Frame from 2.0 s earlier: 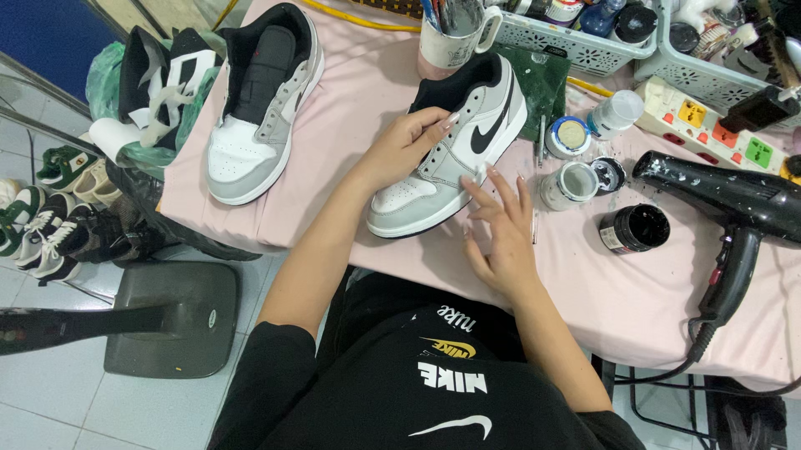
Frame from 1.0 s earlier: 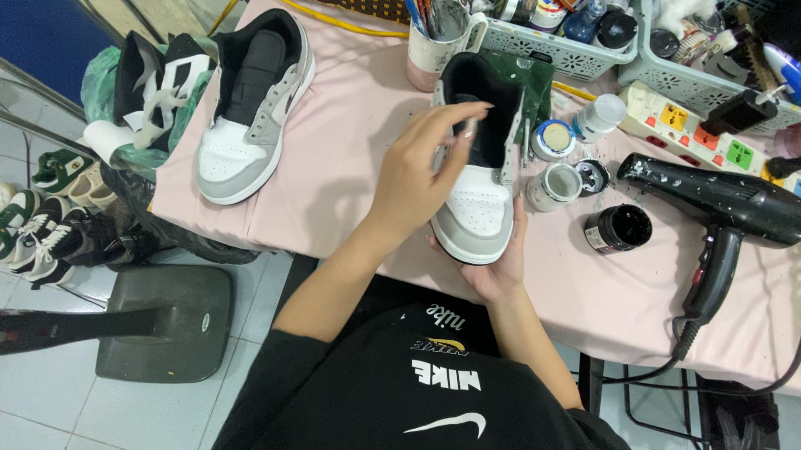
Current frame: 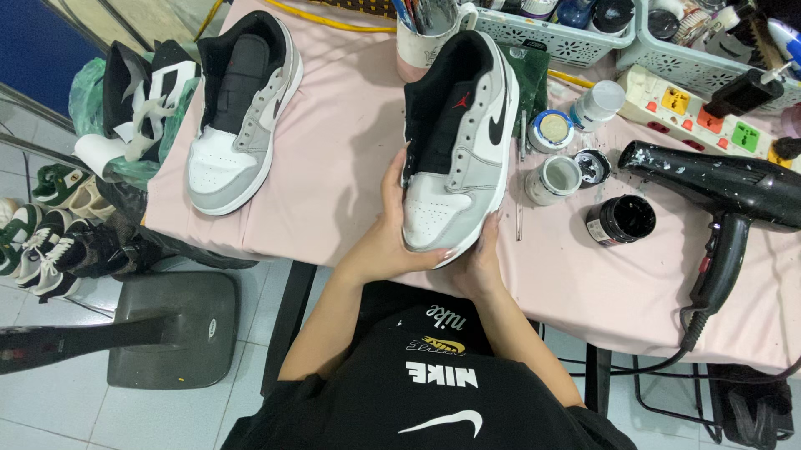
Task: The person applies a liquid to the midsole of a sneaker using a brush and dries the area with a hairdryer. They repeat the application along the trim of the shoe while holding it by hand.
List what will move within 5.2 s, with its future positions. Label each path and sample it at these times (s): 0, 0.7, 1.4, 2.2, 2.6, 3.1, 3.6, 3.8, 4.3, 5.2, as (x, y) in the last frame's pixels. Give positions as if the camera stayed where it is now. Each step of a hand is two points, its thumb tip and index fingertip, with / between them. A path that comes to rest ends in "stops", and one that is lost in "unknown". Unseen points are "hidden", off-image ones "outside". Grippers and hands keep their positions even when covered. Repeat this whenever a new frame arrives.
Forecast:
grey and white sneaker: (458, 150) (467, 147) (464, 145) (464, 148) (457, 158) (461, 159) (461, 158) (458, 167) (468, 179) (415, 154)
left hand: (447, 255)/(398, 151) (444, 250)/(392, 145) (455, 208)/(380, 121) (438, 146)/(436, 131) (448, 147)/(438, 128) (465, 161)/(440, 117) (449, 170)/(430, 128) (428, 161)/(413, 118) (384, 154)/(385, 126) (377, 149)/(351, 140)
right hand: (496, 212)/(460, 188) (486, 219)/(459, 196) (461, 235)/(474, 192) (428, 247)/(467, 196) (432, 251)/(477, 192) (431, 248)/(468, 192) (432, 251)/(469, 194) (455, 250)/(475, 196) (515, 225)/(448, 209) (500, 206)/(450, 200)

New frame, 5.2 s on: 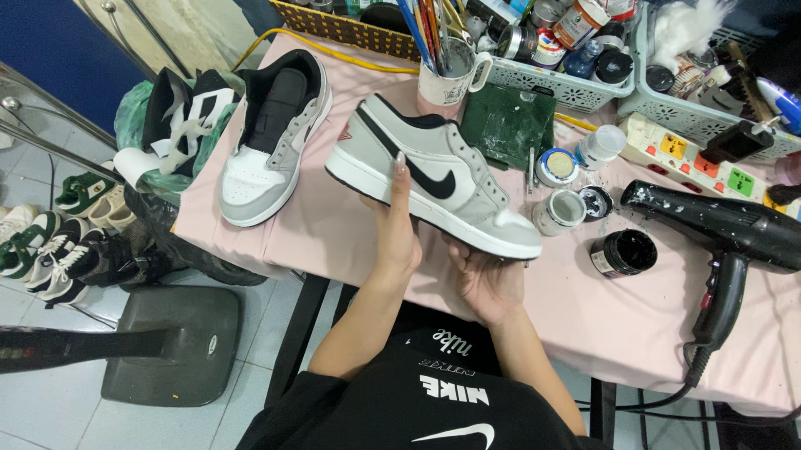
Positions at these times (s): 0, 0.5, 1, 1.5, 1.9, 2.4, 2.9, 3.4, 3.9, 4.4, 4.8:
grey and white sneaker: (432, 179) (419, 178) (392, 159) (368, 120) (366, 123) (420, 132) (460, 140) (483, 159) (483, 182) (515, 186) (541, 191)
grey and white sneaker: (274, 138) (274, 138) (274, 138) (287, 131) (297, 117) (332, 134) (364, 141) (381, 151) (373, 160) (402, 168) (430, 189)
left hand: (400, 171)/(373, 164) (351, 162)/(378, 143) (335, 185)/(331, 161) (263, 108)/(262, 109) (253, 109)/(254, 103) (289, 145)/(309, 135) (328, 166)/(347, 151) (343, 174)/(361, 156) (349, 193)/(359, 177) (374, 202)/(381, 183) (388, 200)/(412, 185)
right hand: (509, 230)/(462, 223) (529, 217)/(465, 211) (462, 200)/(443, 194) (417, 170)/(400, 168) (415, 187)/(411, 163) (477, 212)/(450, 190) (513, 242)/(469, 218) (525, 264)/(479, 226) (520, 300)/(525, 207) (531, 267)/(496, 222) (539, 270)/(508, 224)

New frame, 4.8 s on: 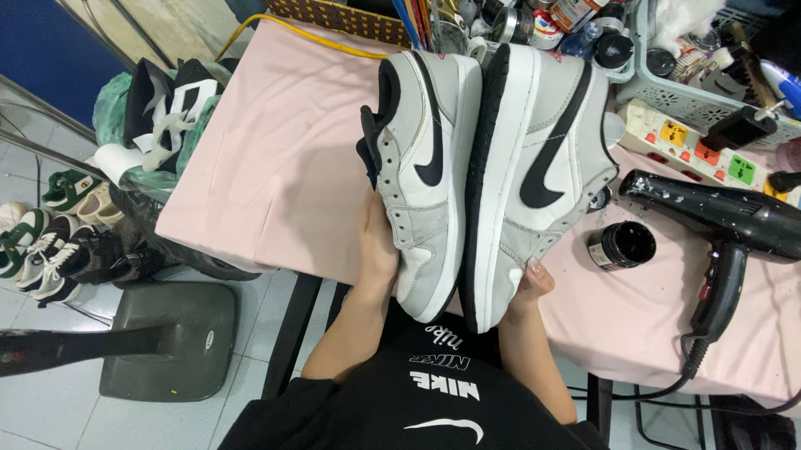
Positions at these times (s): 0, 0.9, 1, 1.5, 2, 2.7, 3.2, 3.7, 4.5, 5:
grey and white sneaker: (536, 181) (522, 186) (525, 186) (537, 184) (532, 178) (355, 126) (327, 129) stops
grey and white sneaker: (423, 179) (424, 184) (426, 184) (433, 179) (430, 177) (206, 133) (397, 137) (484, 162) (484, 170) (490, 170)
thin paintbrush: (526, 188) (526, 188) (526, 188) (526, 188) (526, 188) (526, 188) (526, 188) (522, 208) (660, 234) (677, 208)
left hand: (380, 191)/(404, 175) (410, 188)/(362, 149) (410, 187)/(365, 148) (399, 186)/(369, 147) (393, 186)/(368, 148) (201, 204)/(153, 173) (347, 153)/(334, 98) (453, 152)/(435, 113) (461, 160)/(439, 124) (455, 164)/(445, 140)
right hand: (534, 261)/(504, 214) (525, 245)/(522, 211) (528, 245)/(519, 214) (537, 256)/(515, 235) (518, 261)/(484, 236) (371, 194)/(397, 110) (398, 187)/(387, 153) (510, 236)/(526, 227) (623, 270)/(624, 234) (714, 213)/(687, 208)

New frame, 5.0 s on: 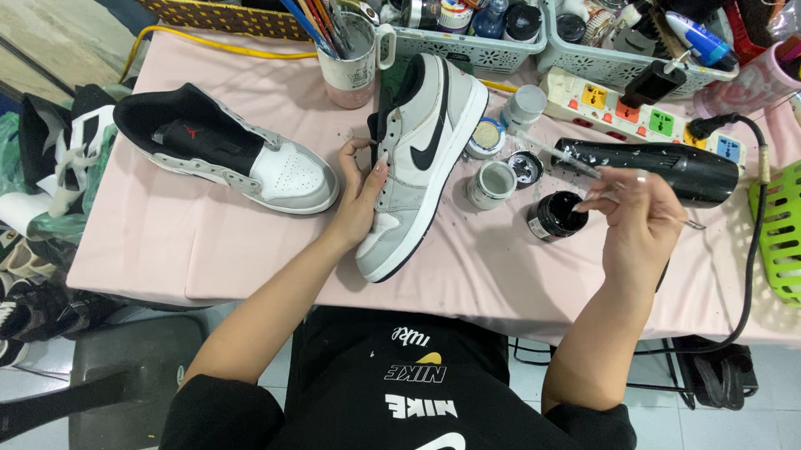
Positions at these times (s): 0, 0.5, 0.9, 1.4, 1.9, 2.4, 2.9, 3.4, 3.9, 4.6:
grey and white sneaker: (418, 164) (417, 166) (417, 169) (400, 186) (391, 200) (389, 199) (389, 201) (379, 207) stops
thin paintbrush: (601, 176) (585, 175) (567, 173) (585, 173) (560, 179) (598, 181) (608, 183) (611, 188) (575, 208) (549, 216)
left hand: (378, 164)/(366, 139) (375, 164)/(364, 126) (375, 168)/(371, 127) (366, 189)/(361, 129) (373, 191)/(378, 147) (377, 175)/(388, 143) (369, 185)/(382, 145) stops
right hand: (633, 177)/(609, 175) (546, 170)/(554, 172) (521, 176)/(533, 177) (583, 160)/(586, 169) (534, 173)/(544, 179) (602, 161)/(600, 181) (593, 167)/(595, 183) (596, 169)/(595, 181) (576, 201)/(581, 207) (541, 205)/(548, 209)

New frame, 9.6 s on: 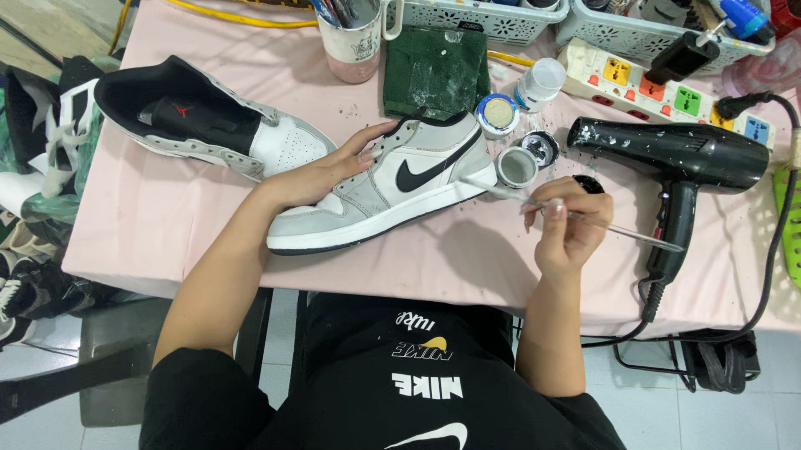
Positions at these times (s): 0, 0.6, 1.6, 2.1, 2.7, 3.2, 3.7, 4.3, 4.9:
thin paintbrush: (571, 214) (570, 213) (561, 219) (567, 206) (571, 202) (569, 205) (591, 209) (612, 184) (580, 149)
right hand: (557, 200)/(567, 202) (555, 199)/(564, 199) (545, 202)/(555, 205) (555, 193)/(568, 196) (557, 189)/(567, 192) (556, 192)/(565, 195) (588, 196)/(594, 200) (576, 177)/(606, 174) (535, 159)/(557, 145)

